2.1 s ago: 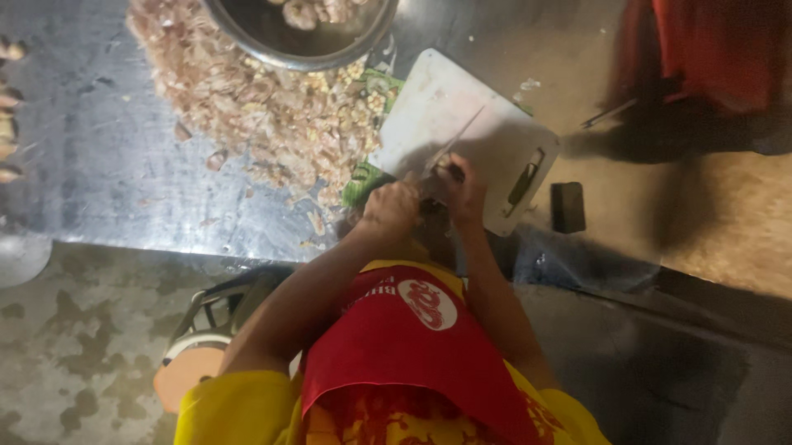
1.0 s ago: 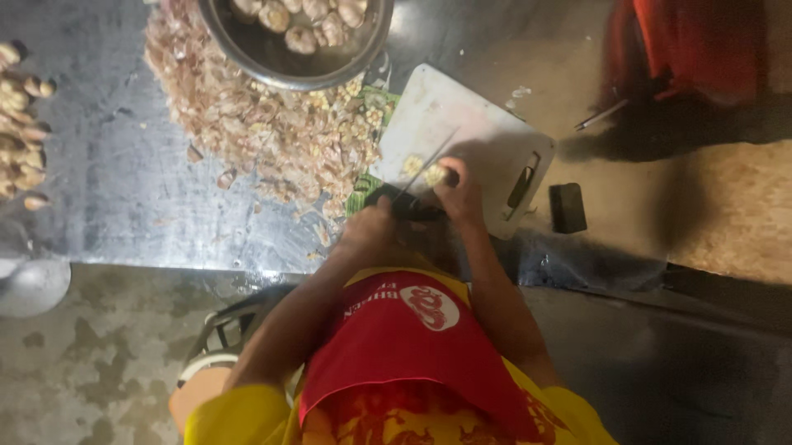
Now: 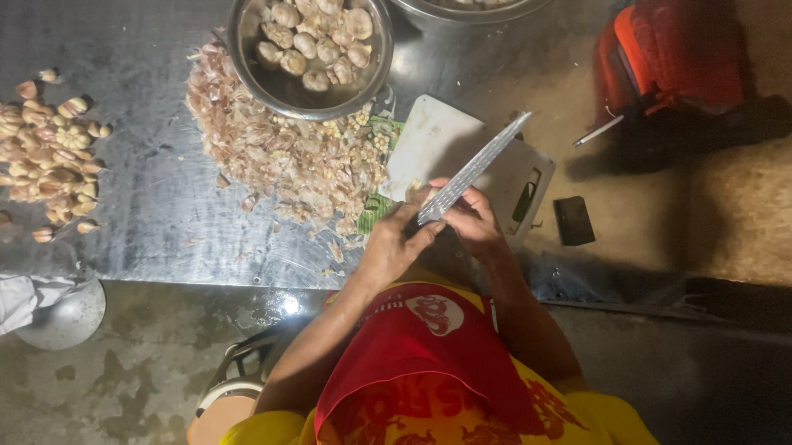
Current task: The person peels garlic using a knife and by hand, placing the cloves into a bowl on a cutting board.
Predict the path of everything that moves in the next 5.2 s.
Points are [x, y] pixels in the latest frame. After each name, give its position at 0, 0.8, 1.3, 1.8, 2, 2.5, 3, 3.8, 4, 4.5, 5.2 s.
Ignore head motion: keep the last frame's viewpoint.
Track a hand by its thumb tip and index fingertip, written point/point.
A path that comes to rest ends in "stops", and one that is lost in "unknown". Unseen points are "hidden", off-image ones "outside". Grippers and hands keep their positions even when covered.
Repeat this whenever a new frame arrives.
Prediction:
long kitchen knife: [450, 192] [447, 183] [448, 214] [398, 196] [436, 189] [396, 188] [443, 193] [444, 187] [415, 180] [444, 210] [416, 187]
garlic bulb: [443, 203] [440, 216] [437, 216] [433, 216] [441, 208] [432, 209] [437, 212] [438, 208] [437, 212] [443, 215] [431, 201]
left hand: [440, 230]/[427, 190] [421, 215]/[411, 183] [430, 240]/[437, 219] [403, 203]/[402, 188] [422, 217]/[414, 185] [410, 206]/[404, 181] [427, 229]/[428, 198] [425, 224]/[422, 197] [413, 214]/[410, 191] [433, 238]/[432, 205] [409, 212]/[407, 187]
right hand: [441, 206]/[433, 184] [438, 218]/[429, 196] [436, 230]/[424, 212] [440, 216]/[429, 201] [439, 213]/[432, 193] [436, 214]/[428, 195] [432, 216]/[423, 201] [431, 217]/[425, 195] [438, 215]/[431, 196] [434, 221]/[427, 196] [432, 212]/[427, 186]

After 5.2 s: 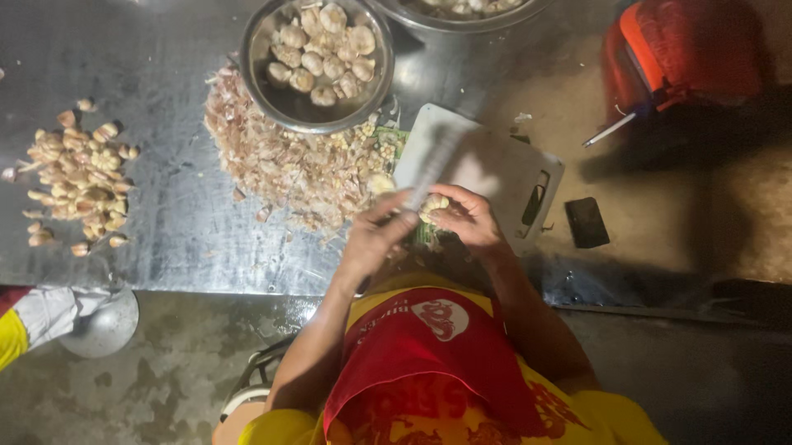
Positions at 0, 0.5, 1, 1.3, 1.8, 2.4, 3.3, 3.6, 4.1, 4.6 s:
long kitchen knife: [418, 194] [400, 206] [440, 198] [377, 172] [347, 192] [347, 192] [373, 202] [385, 189] [419, 194] [421, 199]
garlic bulb: [434, 208] [427, 211] [437, 212] [426, 210] [360, 220] [153, 186] hidden hidden hidden hidden
garlic bulb: hidden hidden hidden hidden hidden [344, 89] [434, 182] [467, 187] [452, 178] [448, 169]
left hand: [411, 219]/[409, 195] [410, 211]/[406, 188] [424, 231]/[423, 201] [381, 195]/[372, 174] [336, 205]/[361, 206] [148, 193]/[146, 191] [351, 254]/[347, 219] [373, 212]/[368, 190] [400, 232]/[404, 227] [392, 241]/[391, 224]
right hand: [436, 218]/[430, 193] [432, 217]/[423, 198] [433, 217]/[424, 198] [428, 216]/[416, 200] [373, 218]/[357, 201] [349, 103]/[337, 76] [431, 187]/[431, 169] [462, 194]/[465, 183] [448, 185]/[456, 168] [443, 179]/[453, 161]

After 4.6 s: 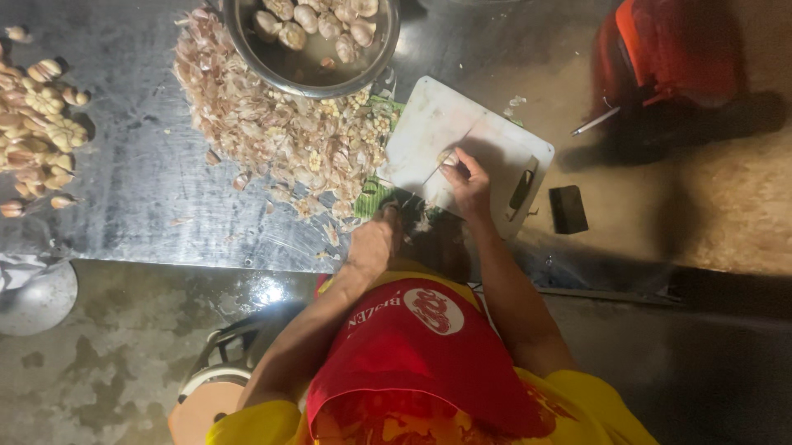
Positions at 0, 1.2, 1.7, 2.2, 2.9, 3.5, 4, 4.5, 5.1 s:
long kitchen knife: [421, 188] [430, 171] [435, 159] [364, 182] [433, 196] [375, 189] [393, 182] [360, 168] [427, 185]
garlic bulb: [449, 158] [439, 169] [441, 174] [440, 170] [428, 199] [404, 193] [410, 200] [422, 202] [418, 194]
left hand: [385, 228]/[386, 211] [410, 209]/[405, 205] [421, 184]/[419, 178] [366, 226]/[352, 215] [420, 230]/[415, 194] [379, 187]/[388, 175] [392, 187]/[400, 178] [374, 174]/[378, 171] [416, 220]/[413, 186]
right hand: [443, 168]/[454, 150] [442, 175]/[449, 165] [449, 169]/[451, 163] [441, 179]/[444, 154] [431, 207]/[422, 187] [426, 198]/[417, 188] [429, 182]/[408, 179] [435, 185]/[422, 181] [426, 202]/[417, 185]

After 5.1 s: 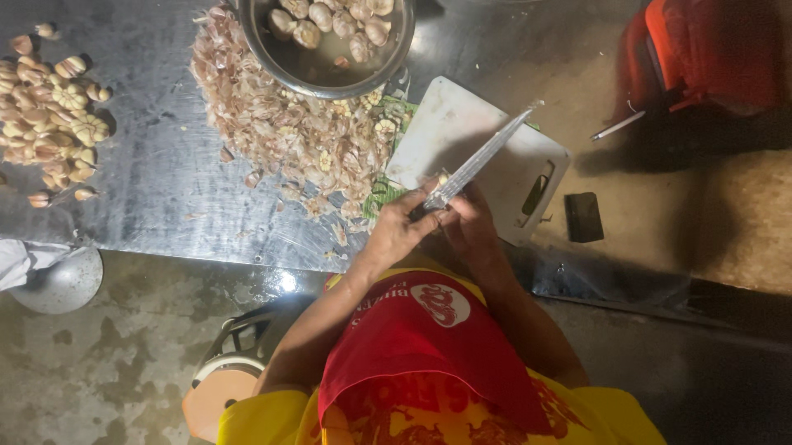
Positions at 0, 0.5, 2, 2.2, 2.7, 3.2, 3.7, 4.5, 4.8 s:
long kitchen knife: [453, 185] [451, 185] [455, 200] [452, 198] [449, 196] [431, 193] [414, 191] [429, 187] [431, 191]
garlic bulb: [443, 194] [444, 192] [443, 204] [444, 207] [447, 213] [440, 213] [446, 203] [445, 204] [451, 199]
left hand: [440, 220]/[438, 186] [436, 217]/[429, 179] [432, 234]/[428, 198] [436, 228]/[437, 204] [428, 226]/[438, 202] [421, 212]/[430, 193] [418, 194]/[422, 177] [419, 204]/[430, 186] [422, 202]/[431, 185]
right hand: [451, 203]/[442, 185] [449, 201]/[445, 182] [447, 213]/[439, 185] [445, 212]/[438, 188] [444, 217]/[442, 208] [438, 208]/[441, 198] [459, 197]/[462, 185] [455, 193]/[454, 181] [447, 198]/[454, 186]

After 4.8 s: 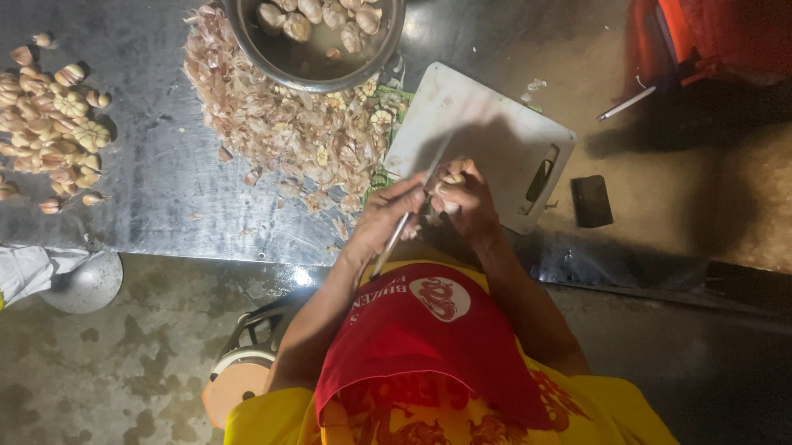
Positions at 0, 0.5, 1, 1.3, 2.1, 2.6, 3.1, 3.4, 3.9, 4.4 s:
long kitchen knife: [426, 183] [377, 170] [370, 172] [380, 175] [376, 179] [373, 177] [304, 182] [316, 196] [401, 191] [438, 184]
garlic bulb: [447, 190] [481, 163] [493, 166] [505, 166] hidden hidden hidden hidden hidden hidden
left hand: [416, 195]/[426, 176] [378, 184]/[376, 166] [370, 186]/[368, 165] [383, 191]/[381, 174] [376, 192]/[375, 175] [372, 191]/[373, 173] [311, 200]/[310, 187] [318, 201]/[312, 185] [395, 204]/[393, 174] [429, 220]/[425, 177]
right hand: [442, 189]/[449, 176] [479, 167]/[477, 157] [512, 154]/[499, 149] [493, 164]/[496, 156] [517, 128]/[520, 122] [521, 128]/[521, 117] [449, 161]/[433, 140] [496, 144]/[488, 127] [475, 155]/[472, 142] [446, 189]/[438, 171]

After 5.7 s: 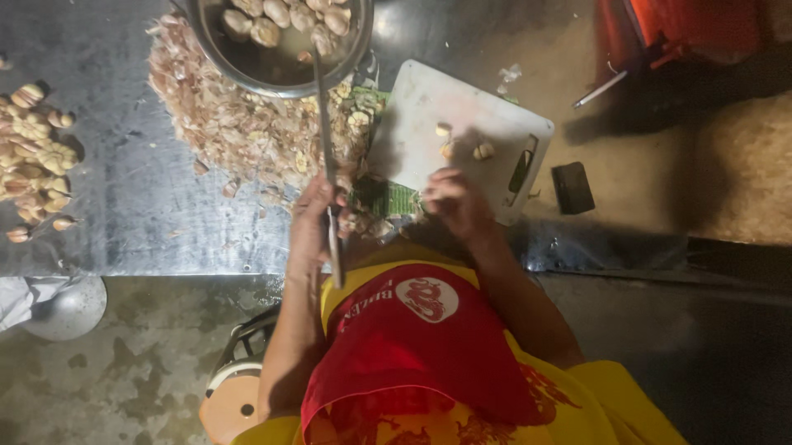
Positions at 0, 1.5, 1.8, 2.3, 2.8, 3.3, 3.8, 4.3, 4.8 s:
long kitchen knife: [330, 173] [446, 185] [439, 183] [408, 186] [433, 179] [439, 187] [418, 190] [362, 182] [312, 190]
garlic clove: [447, 151] [438, 189] [434, 193] [427, 191] [450, 179] [444, 191] [425, 200] [449, 179] hidden
left hand: [333, 183]/[346, 173] [435, 223]/[431, 184] [428, 218]/[427, 188] [399, 203]/[413, 181] [419, 214]/[419, 183] [430, 225]/[426, 187] [403, 215]/[410, 193] [362, 194]/[369, 181] [321, 192]/[322, 174]
right hand: [442, 199]/[439, 188] [435, 207]/[436, 171] [429, 207]/[430, 176] [434, 192]/[424, 183] [441, 194]/[438, 172] [439, 198]/[435, 174] [409, 208]/[406, 204] [445, 168]/[435, 163] [404, 185]/[400, 179]

